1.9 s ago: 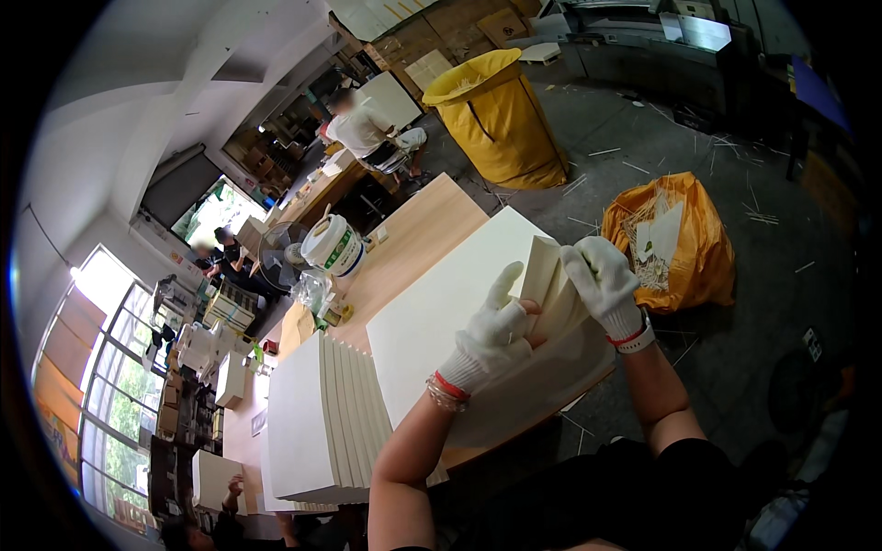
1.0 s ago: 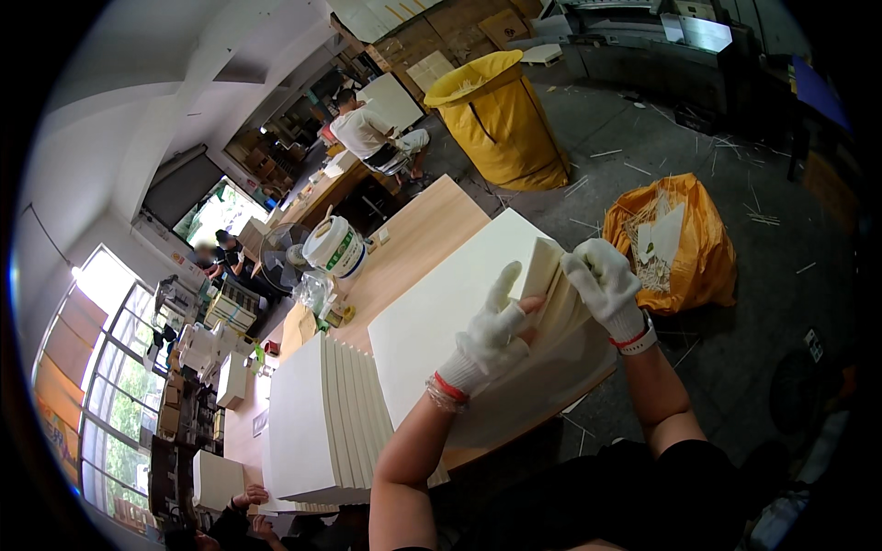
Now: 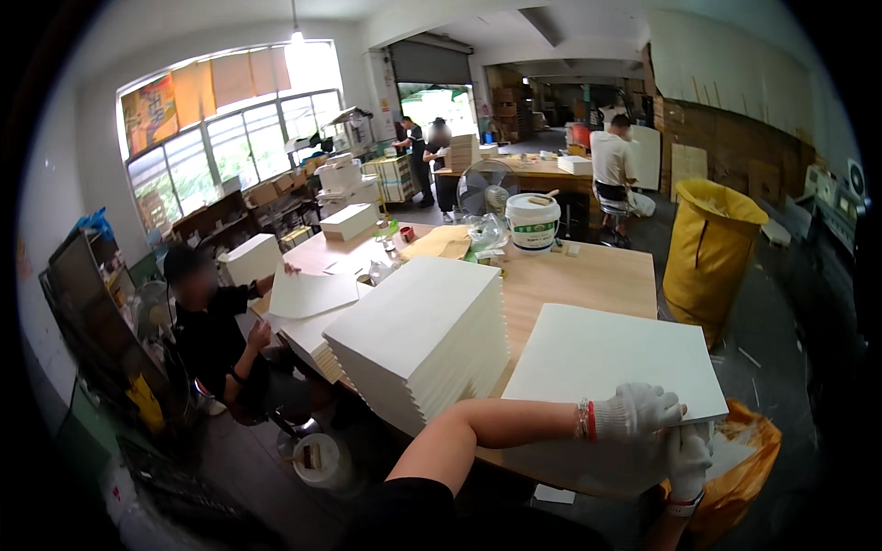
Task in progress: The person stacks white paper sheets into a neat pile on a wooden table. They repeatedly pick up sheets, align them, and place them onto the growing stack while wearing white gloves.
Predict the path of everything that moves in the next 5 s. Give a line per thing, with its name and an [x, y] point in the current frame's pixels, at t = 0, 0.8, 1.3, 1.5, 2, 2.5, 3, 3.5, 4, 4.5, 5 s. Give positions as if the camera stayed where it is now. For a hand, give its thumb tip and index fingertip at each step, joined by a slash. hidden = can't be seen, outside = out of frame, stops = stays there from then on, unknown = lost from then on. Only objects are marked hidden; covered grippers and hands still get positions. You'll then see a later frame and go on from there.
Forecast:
bundle of white paper sheets: [616, 358] [552, 234] [502, 235] [491, 211] [491, 188] [418, 304] [410, 307] [414, 307] [418, 304] stops
left hand: [661, 424]/[684, 403] [530, 257]/[508, 205] [477, 213]/[453, 180] [471, 206]/[436, 168] [536, 239]/[518, 188] [361, 303]/[363, 289] [337, 334]/[344, 326] [338, 334]/[344, 331] [335, 336]/[332, 319] [473, 375]/[482, 357] [641, 425]/[648, 418]
right hand: [677, 425]/[682, 412] [512, 416]/[525, 392] [513, 418]/[525, 393] [514, 410]/[530, 376] [517, 329]/[504, 309] [443, 325]/[449, 317] [412, 378]/[430, 362] [418, 384]/[429, 363] [418, 396]/[427, 372] [693, 426]/[703, 415] [701, 402]/[713, 416]

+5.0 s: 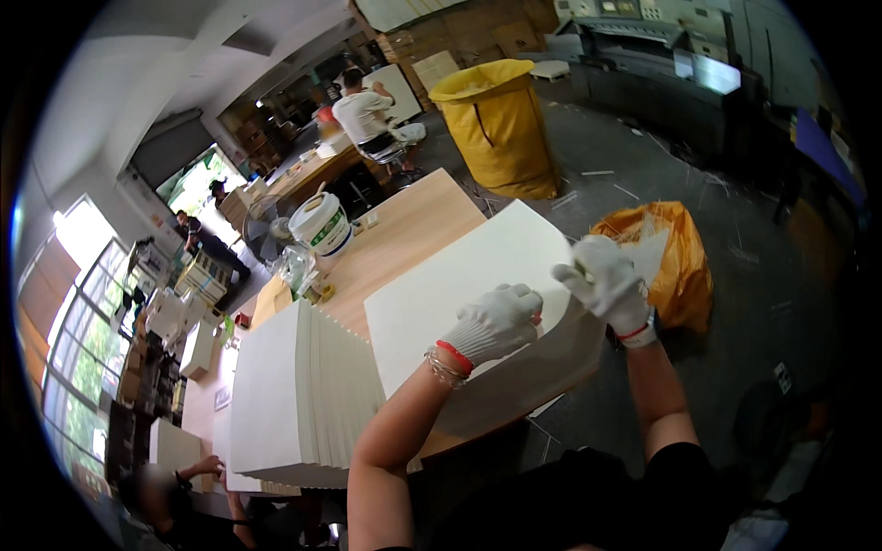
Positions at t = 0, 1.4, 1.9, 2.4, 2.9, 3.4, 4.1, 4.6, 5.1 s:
left hand: [529, 327]/[531, 316] [528, 329]/[539, 296] [528, 327]/[539, 292] [529, 320]/[540, 294] stops
right hand: [565, 267]/[591, 267] [568, 248]/[581, 261] [571, 246]/[583, 263] [572, 244]/[580, 259] [574, 250]/[577, 251] [574, 254]/[576, 247] [573, 258]/[573, 245] [573, 257]/[572, 245] [574, 253]/[578, 254]

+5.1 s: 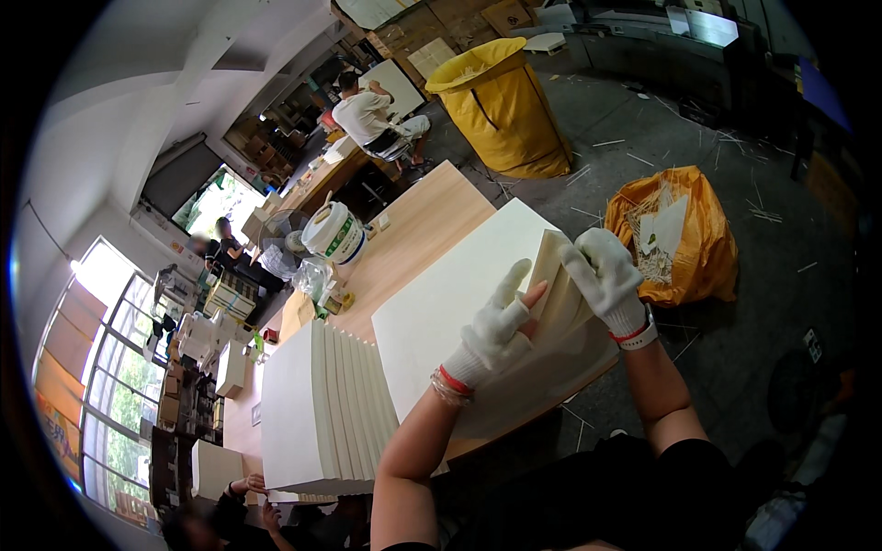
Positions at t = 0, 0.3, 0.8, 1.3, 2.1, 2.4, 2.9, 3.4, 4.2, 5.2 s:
bundle of white paper sheets: [463, 293] [464, 293] [464, 292] [467, 292] [467, 293] [467, 293] [468, 293] [468, 292] [473, 302] [266, 346]
left hand: [540, 335]/[546, 303] [538, 331]/[542, 306] [536, 334]/[543, 304] [539, 332]/[543, 308] [532, 327]/[542, 305] [536, 329]/[543, 302] [540, 337]/[545, 306] [538, 330]/[547, 307] [553, 324]/[548, 277] [238, 347]/[204, 336]
right hand: [572, 253]/[578, 253] [575, 260]/[572, 248] [572, 252]/[577, 253] [574, 256]/[576, 252] [574, 258]/[574, 250] [574, 255]/[573, 248] [574, 258]/[574, 247] [578, 256]/[575, 247] [564, 314]/[560, 300] [431, 429]/[420, 414]

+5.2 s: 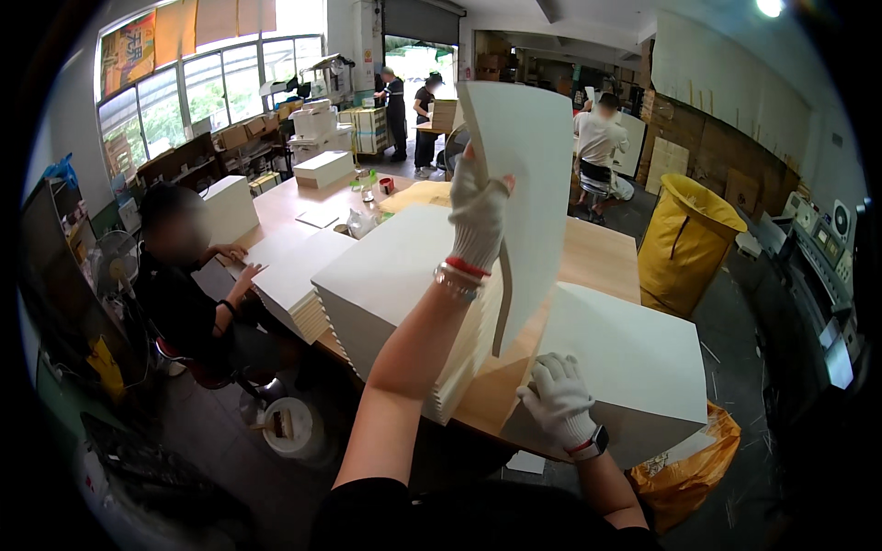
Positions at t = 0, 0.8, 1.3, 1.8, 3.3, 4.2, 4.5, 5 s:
bundle of white paper sheets: [524, 207] [432, 227] [423, 264] [415, 261] [448, 257] stops
left hand: [510, 181]/[488, 137] [496, 236]/[500, 201] [330, 290]/[333, 277] [325, 289]/[329, 283] [646, 401]/[653, 397] [646, 408]/[664, 391] [646, 399]/[670, 387] [646, 404]/[675, 388]
right hand: [525, 390]/[537, 373] [474, 275]/[476, 264] [425, 351]/[453, 310] [429, 352]/[449, 313] [697, 392]/[700, 404] [698, 390]/[708, 378] [703, 387]/[712, 377] [709, 383]/[711, 385]

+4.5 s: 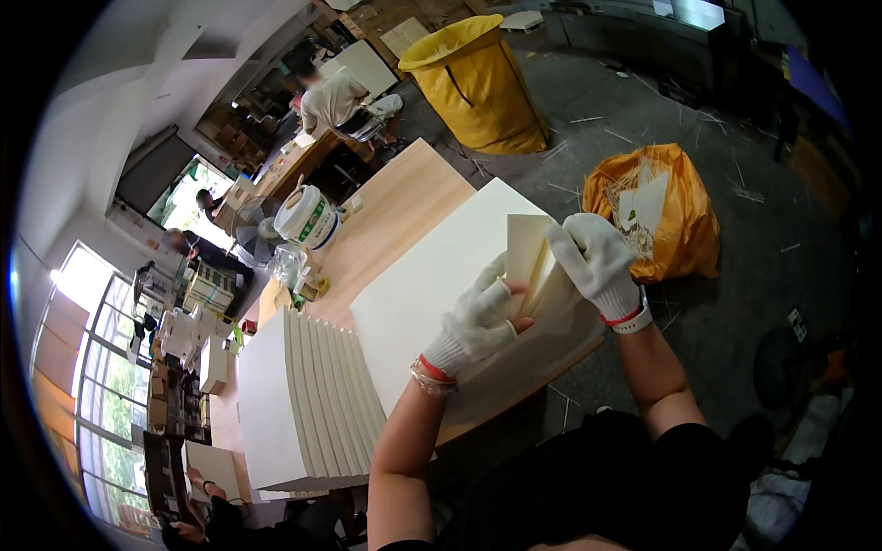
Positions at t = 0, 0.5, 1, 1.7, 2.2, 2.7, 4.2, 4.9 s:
right hand: [557, 249]/[555, 229] [557, 242]/[565, 236] [553, 239]/[571, 243] [559, 243]/[557, 226] [558, 251]/[555, 231] stops

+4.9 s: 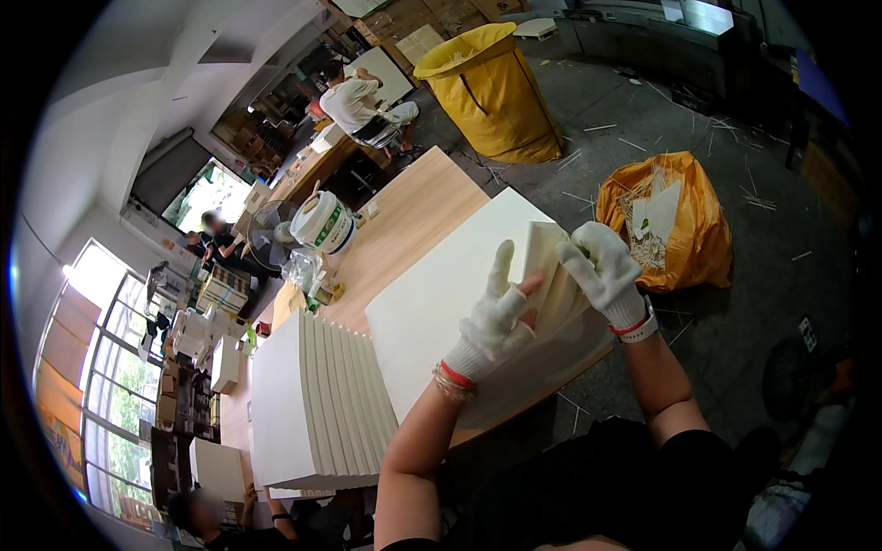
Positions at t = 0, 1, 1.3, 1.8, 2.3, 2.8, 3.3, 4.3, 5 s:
bundle of white paper sheets: [458, 284] [458, 283] [459, 283] [458, 283] [458, 283] [461, 283] [459, 298] [259, 349] [200, 302]
left hand: [532, 320]/[542, 292] [533, 321]/[544, 290] [536, 324]/[549, 291] [531, 321]/[547, 293] [534, 319]/[541, 293] [541, 324]/[542, 296] [549, 316]/[548, 284] [256, 357]/[224, 353] [237, 326]/[184, 316]
right hand: [571, 253]/[569, 244] [576, 253]/[568, 243] [576, 251]/[570, 241] [575, 250]/[571, 243] [575, 251]/[575, 245] [577, 249]/[573, 244] [567, 307]/[564, 292] [429, 423]/[422, 407] [359, 356]/[335, 360]

